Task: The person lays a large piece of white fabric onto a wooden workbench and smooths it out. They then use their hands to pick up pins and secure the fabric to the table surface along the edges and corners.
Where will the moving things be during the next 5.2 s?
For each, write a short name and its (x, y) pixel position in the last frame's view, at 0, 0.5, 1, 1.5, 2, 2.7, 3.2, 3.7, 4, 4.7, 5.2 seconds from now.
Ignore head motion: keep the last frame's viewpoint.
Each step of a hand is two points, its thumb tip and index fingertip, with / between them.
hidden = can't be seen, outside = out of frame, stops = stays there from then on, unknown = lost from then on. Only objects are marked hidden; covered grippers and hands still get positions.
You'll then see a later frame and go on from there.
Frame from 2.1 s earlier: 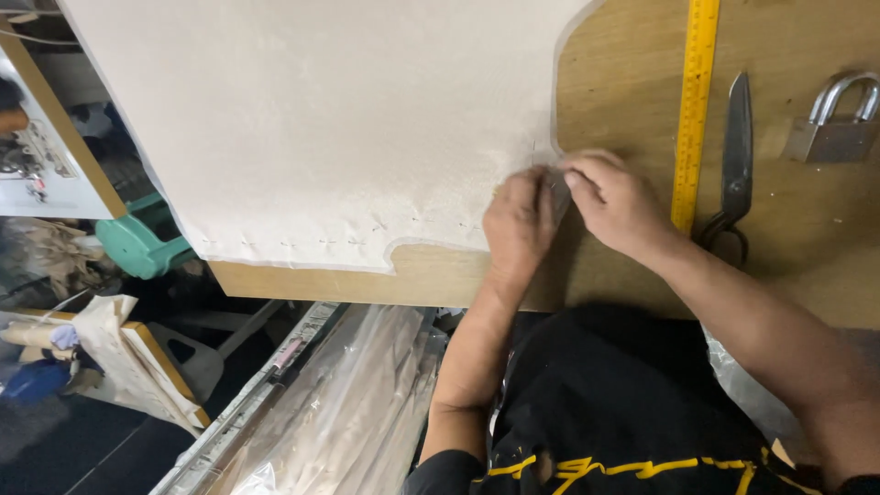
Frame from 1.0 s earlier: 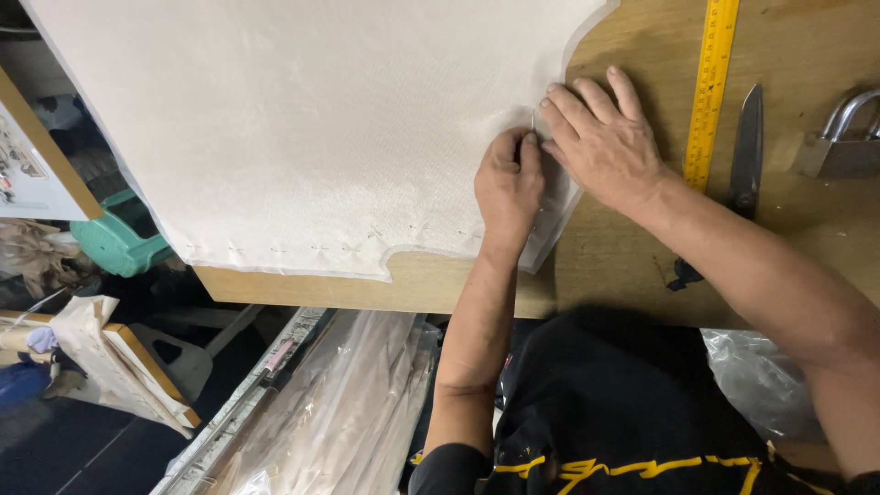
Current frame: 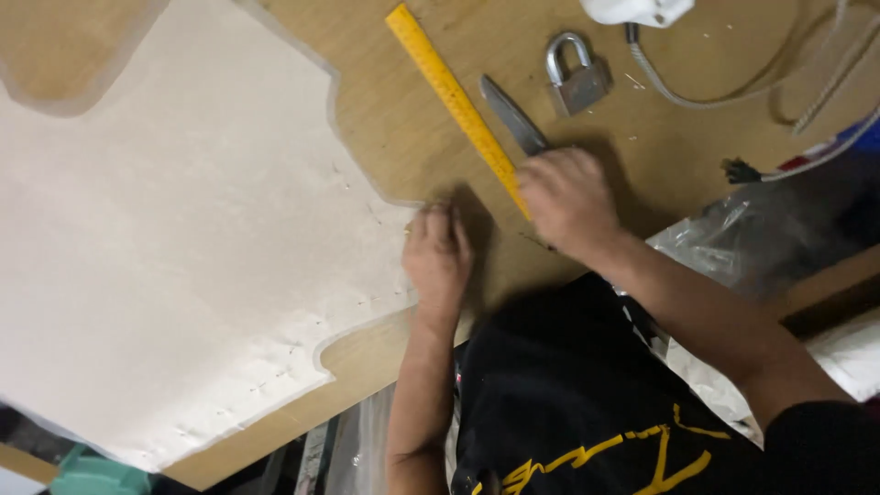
small silver straight pin: hidden hidden (487, 198) (325, 183) (311, 160) (317, 144) (308, 130) stops
small silver straight pin: hidden hidden hidden hidden hidden hidden hidden hidden (354, 135) (310, 126) (307, 103)
left hand: (454, 215)/(449, 206) (524, 229)/(519, 214) (490, 214)/(480, 200) (329, 195)/(323, 189) (313, 172)/(310, 173) (311, 163)/(310, 158) (340, 182)/(323, 154) (386, 125)/(381, 119) (354, 141)/(356, 143) (320, 141)/(323, 150) (314, 110)/(318, 127)
right hand: (519, 188)/(517, 180) (634, 134)/(645, 134) (496, 185)/(492, 185) (389, 147)/(394, 142) (341, 168)/(316, 135) (329, 157)/(307, 126) (384, 97)/(381, 82) (390, 106)/(389, 95) (388, 144)/(372, 144) (326, 87)/(309, 78) (292, 86)/(290, 82)

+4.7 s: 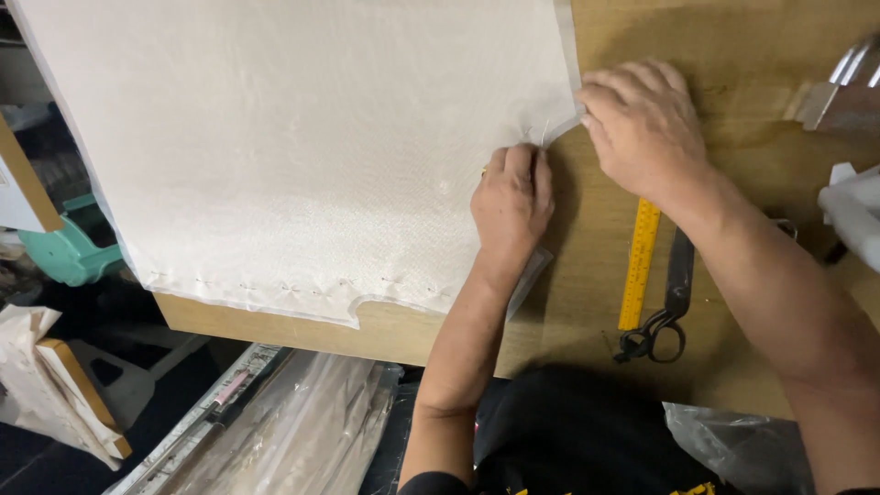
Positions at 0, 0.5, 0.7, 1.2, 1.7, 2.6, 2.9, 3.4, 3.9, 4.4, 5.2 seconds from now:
small silver straight pin: (540, 139) (546, 116) (552, 113) (550, 107) stops
small silver straight pin: hidden hidden hidden hidden hidden hidden hidden hidden (509, 67) (517, 36) (515, 33)
left hand: (541, 157)/(534, 165) (549, 127)/(538, 140) (554, 125)/(545, 138) (547, 125)/(548, 131) (549, 141)/(544, 153) (745, 299)/(748, 296) (746, 292)/(745, 293) (668, 292)/(666, 286) (504, 77)/(502, 85) (515, 56)/(504, 71) (505, 47)/(499, 68)
right hand: (582, 121)/(572, 102) (559, 102)/(559, 97) (559, 103)/(558, 98) (563, 88)/(562, 85) (567, 94)/(561, 92) (788, 323)/(805, 317) (793, 296)/(813, 293) (755, 307)/(755, 304) (562, 111)/(559, 83) (533, 68)/(531, 27) (528, 46)/(530, 10)

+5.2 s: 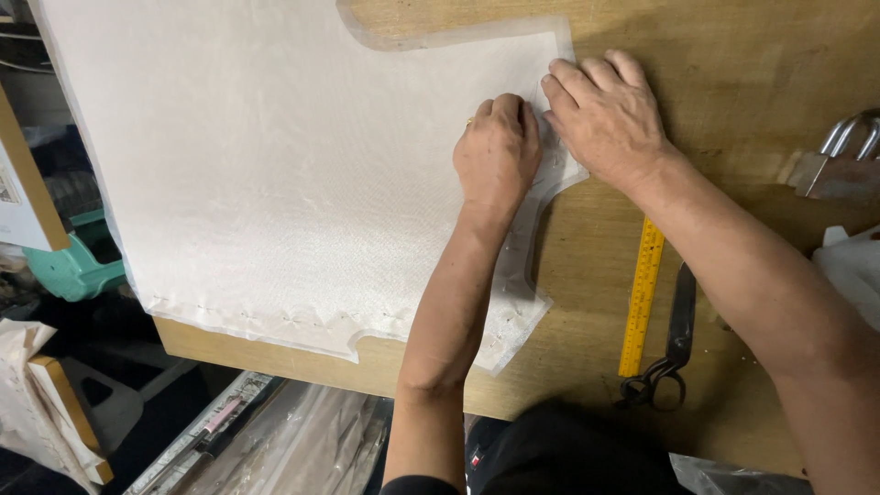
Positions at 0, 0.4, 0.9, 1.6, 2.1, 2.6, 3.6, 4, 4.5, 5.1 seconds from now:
small silver straight pin: (560, 161) (560, 161) (560, 161) (560, 161) (548, 157) (549, 164) (551, 154) (548, 159) (552, 153) (549, 143)
small silver straight pin: (533, 100) (535, 95) (542, 87) (540, 74) stops
left hand: (522, 109)/(516, 128) (526, 106)/(521, 122) (536, 102)/(531, 109) (545, 186)/(544, 194) (541, 178)/(535, 189) (549, 178)/(538, 192) (549, 171)/(542, 185) (544, 175)/(538, 181) (550, 170)/(542, 165) (512, 260)/(508, 238)
right hand: (544, 109)/(548, 79) (542, 106)/(548, 74) (547, 103)/(550, 74) (558, 138)/(563, 116) (554, 152)/(560, 132) (555, 149)/(560, 133) (549, 151)/(558, 132) (551, 150)/(564, 136) (559, 142)/(571, 130) (607, 238)/(614, 209)

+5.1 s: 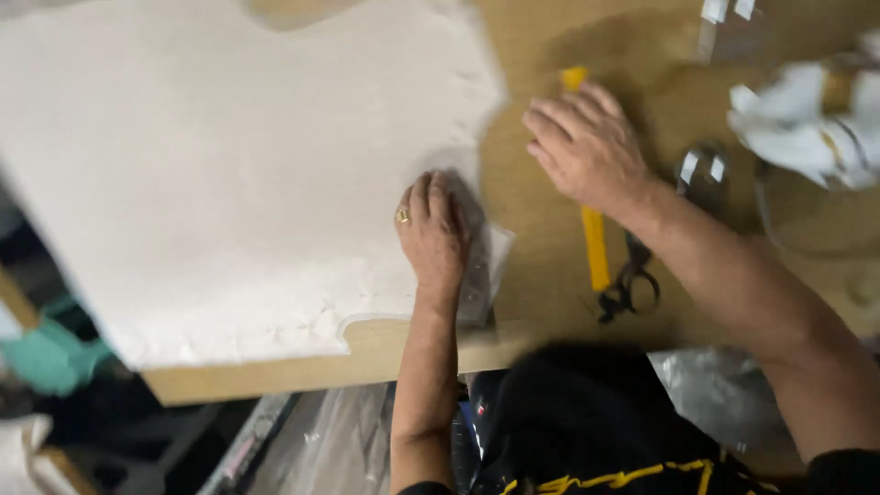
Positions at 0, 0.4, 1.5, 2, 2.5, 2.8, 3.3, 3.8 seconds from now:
small bunch of straight pins: hidden hidden hidden hidden (671, 240) (666, 234) (733, 306) (604, 319)
left hand: (453, 199)/(443, 177) (511, 295)/(512, 276) (382, 369)/(382, 352) (476, 360)/(479, 343) (494, 360)/(498, 343) (505, 362)/(510, 342) (659, 289)/(673, 280) (519, 357)/(522, 344)
right hand: (529, 150)/(527, 120) (632, 319)/(642, 306) (650, 318)/(662, 308) (676, 251)/(709, 226) (664, 246)/(679, 238) (678, 244)/(685, 249) (734, 303)/(731, 302) (601, 317)/(604, 316)

